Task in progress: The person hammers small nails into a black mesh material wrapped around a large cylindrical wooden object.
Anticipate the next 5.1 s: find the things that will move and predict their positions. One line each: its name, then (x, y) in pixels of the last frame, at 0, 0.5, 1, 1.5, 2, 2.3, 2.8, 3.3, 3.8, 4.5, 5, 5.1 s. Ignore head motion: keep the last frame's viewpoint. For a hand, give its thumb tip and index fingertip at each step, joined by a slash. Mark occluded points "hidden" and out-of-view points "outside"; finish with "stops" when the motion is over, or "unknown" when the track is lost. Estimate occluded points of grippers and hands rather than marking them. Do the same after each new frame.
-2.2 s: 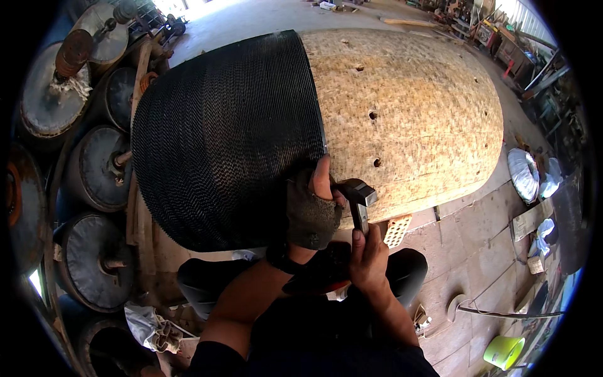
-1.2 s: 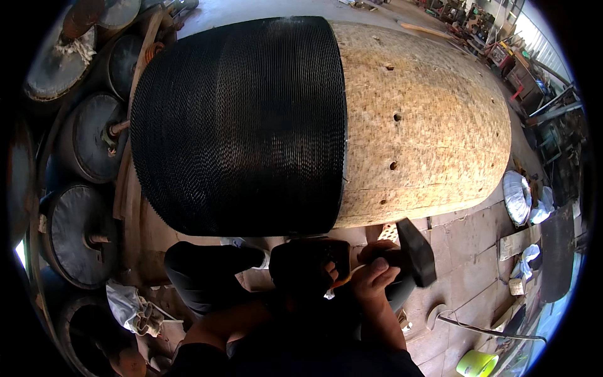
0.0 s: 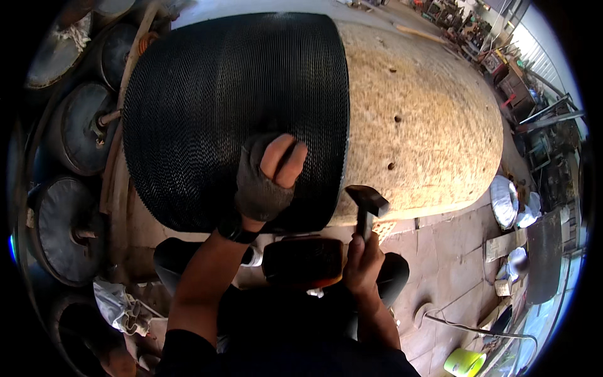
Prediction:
steel hammer: (367, 205) (393, 225) (358, 216) (356, 223) (362, 231) (386, 248) (357, 224) (406, 280) (357, 220) (365, 225) (388, 276) (351, 223)
large wooden cylinder half wrapped in black mesh: (325, 123) (324, 121) (327, 135) (324, 144) (324, 144) (324, 144) (324, 144) (324, 144) (321, 141) (323, 139) (323, 148) (321, 150)
small nail: hidden hidden hidden hidden hidden hidden hidden hidden (310, 182) (310, 177) (300, 163) (297, 157)
left hand: (293, 153)/(306, 141) (290, 154)/(301, 139) (302, 172)/(319, 156) (328, 219)/(337, 197) (337, 216)/(338, 183) (331, 240)/(329, 219) (316, 288)/(317, 277) (315, 280)/(314, 270) (294, 195)/(303, 192) (292, 187)/(307, 182) (286, 182)/(308, 168) (286, 182)/(299, 164)
right hand: (362, 231)/(359, 234) (361, 239)/(362, 236) (349, 242)/(357, 242) (349, 252)/(354, 248) (349, 256)/(356, 250) (362, 267)/(360, 259) (353, 255)/(351, 254) (360, 262)/(358, 262) (352, 251)/(351, 248) (353, 251)/(356, 252) (355, 264)/(358, 257) (349, 245)/(355, 243)

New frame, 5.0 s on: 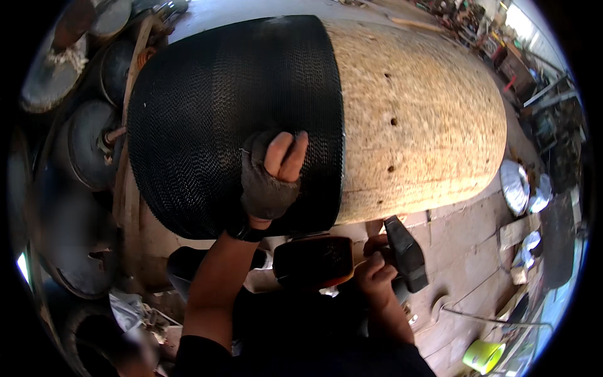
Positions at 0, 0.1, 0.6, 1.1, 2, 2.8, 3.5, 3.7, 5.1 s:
steel hammer: (404, 254) (361, 201) (362, 221) (367, 218) (393, 236) (372, 213) (400, 228) (389, 232) (403, 262)
large wooden cylinder half wrapped in black mesh: (326, 126) (324, 129) (328, 148) (328, 148) (328, 148) (328, 148) (328, 148) (328, 148) (327, 154)
small nail: (301, 134) (296, 128) (343, 192) (341, 205) (342, 198) hidden hidden hidden hidden
left hand: (287, 155)/(308, 136) (287, 154)/(299, 132) (332, 219)/(347, 199) (340, 211)/(342, 179) (332, 259)/(333, 241) (329, 286)/(334, 276) (335, 291)/(336, 292) (341, 288)/(336, 290) (282, 184)/(293, 178)
right hand: (367, 242)/(370, 235) (360, 225)/(367, 223) (357, 251)/(363, 246) (360, 249)/(365, 242) (370, 254)/(371, 248) (374, 248)/(372, 248) (370, 250)/(370, 248) (375, 260)/(369, 257) (367, 254)/(367, 251)

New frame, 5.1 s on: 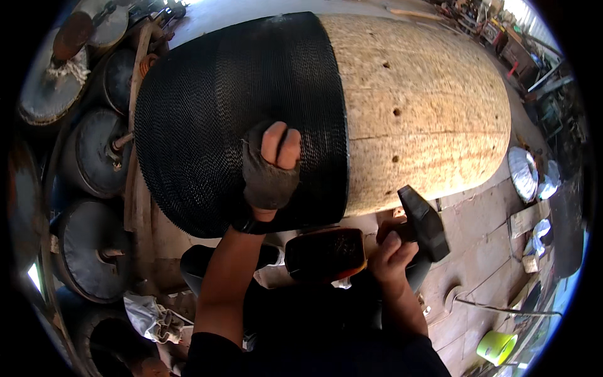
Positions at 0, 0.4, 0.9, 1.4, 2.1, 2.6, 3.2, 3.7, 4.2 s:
steel hammer: (421, 225) (373, 207) (370, 211) (370, 206) (401, 220) (371, 199) (415, 238) (369, 203) (410, 233)
large wooden cylinder half wrapped in black mesh: (332, 122) (332, 134) (332, 134) (332, 134) (332, 134) (332, 134) (332, 134) (329, 136) (331, 132)
left hand: (284, 142)/(295, 130) (336, 200)/(342, 185) (336, 204)/(343, 180) (344, 202)/(347, 174) (350, 224)/(350, 200) (335, 275)/(335, 267) (335, 275)/(335, 267) (297, 184)/(305, 176) (293, 182)/(306, 170)
right hand: (382, 218)/(381, 216) (369, 236)/(374, 241) (367, 240)/(372, 242) (366, 238)/(371, 234) (381, 244)/(381, 238) (369, 234)/(372, 234) (379, 243)/(378, 243) (370, 234)/(373, 235) (378, 246)/(376, 245)

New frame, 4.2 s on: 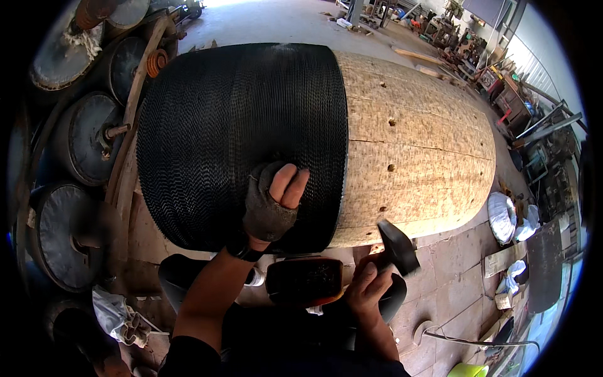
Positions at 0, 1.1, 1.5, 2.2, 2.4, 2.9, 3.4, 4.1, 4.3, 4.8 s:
steel hammer: (396, 249) (354, 244) (356, 237) (386, 279) (379, 259) (356, 233) (371, 252) (368, 265) (359, 242) (356, 254)
large wooden cylinder half wrapped in black mesh: (328, 148) (327, 166) (327, 166) (327, 166) (327, 166) (327, 166) (325, 161) (324, 169) (324, 173) (323, 174)
left hand: (290, 184)/(307, 171) (328, 230)/(340, 208) (338, 226)/(340, 197) (311, 303)/(317, 291) (313, 304)/(318, 294) (314, 299)/(317, 292) (298, 216)/(306, 208) (286, 203)/(302, 193) (293, 208)/(305, 199) (325, 252)/(340, 237)
right hand: (364, 259)/(361, 259) (346, 272)/(352, 265) (347, 266)/(355, 263) (355, 273)/(354, 269) (359, 275)/(356, 272) (353, 266)/(353, 268) (357, 274)/(356, 274) (353, 274)/(355, 267) (351, 267)/(356, 267) (345, 281)/(352, 279)

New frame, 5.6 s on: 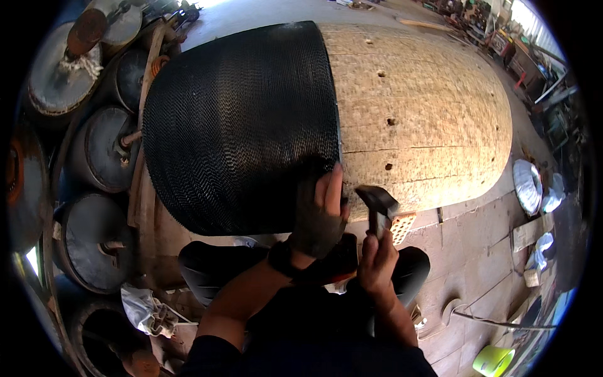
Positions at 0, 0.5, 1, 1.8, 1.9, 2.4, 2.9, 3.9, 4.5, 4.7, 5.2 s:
steel hammer: (378, 205) (368, 198) (390, 216) (414, 247) (370, 196) (379, 212) (366, 201) (364, 224) (360, 222) (361, 222) (365, 220)
large wooden cylinder half wrapped in black mesh: (331, 125) (331, 125) (331, 125) (331, 125) (331, 125) (331, 125) (328, 128) (328, 146) stops
left hand: (342, 203)/(339, 169) (331, 276)/(334, 267) (333, 272)/(336, 263) (333, 270)/(329, 266) (333, 267)/(329, 263) (326, 242)/(323, 233) (285, 163)/(292, 148) (320, 213)/(321, 201) (335, 215)/(333, 191) (339, 213)/(334, 188) (342, 211)/(333, 185)
right hand: (370, 237)/(372, 234) (369, 235)/(370, 235) (375, 243)/(372, 244) (376, 246)/(372, 244) (371, 232)/(370, 233) (369, 238)/(370, 238) (368, 234)/(368, 230) (359, 252)/(367, 256) (357, 253)/(362, 254) (354, 251)/(362, 244) (360, 247)/(365, 247)

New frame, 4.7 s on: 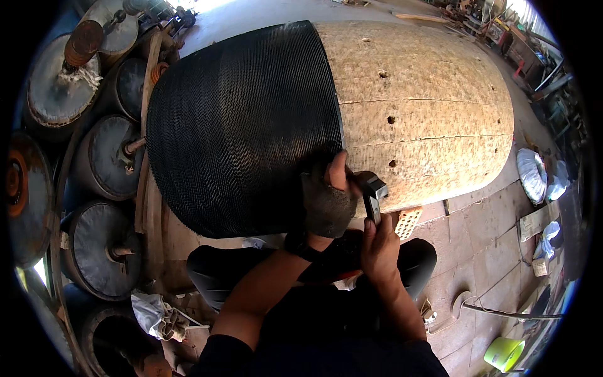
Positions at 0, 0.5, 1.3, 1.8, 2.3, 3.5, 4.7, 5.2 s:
steel hammer: (372, 192) (376, 191) (379, 190) (429, 223) (376, 189) (375, 213) (380, 212) (381, 220)
left hand: (350, 181)/(344, 152) (353, 180)/(342, 148) (346, 271)/(349, 261) (352, 269)/(351, 263) (316, 208)/(321, 196) (338, 209)/(347, 190) (345, 253)/(343, 232) (344, 277)/(346, 269)
right hand: (368, 223)/(375, 216) (374, 219)/(379, 219) (378, 223)/(376, 227) (389, 232)/(385, 231) (373, 220)/(376, 222) (370, 241)/(377, 241) (373, 242)/(375, 240) (377, 251)/(375, 248)

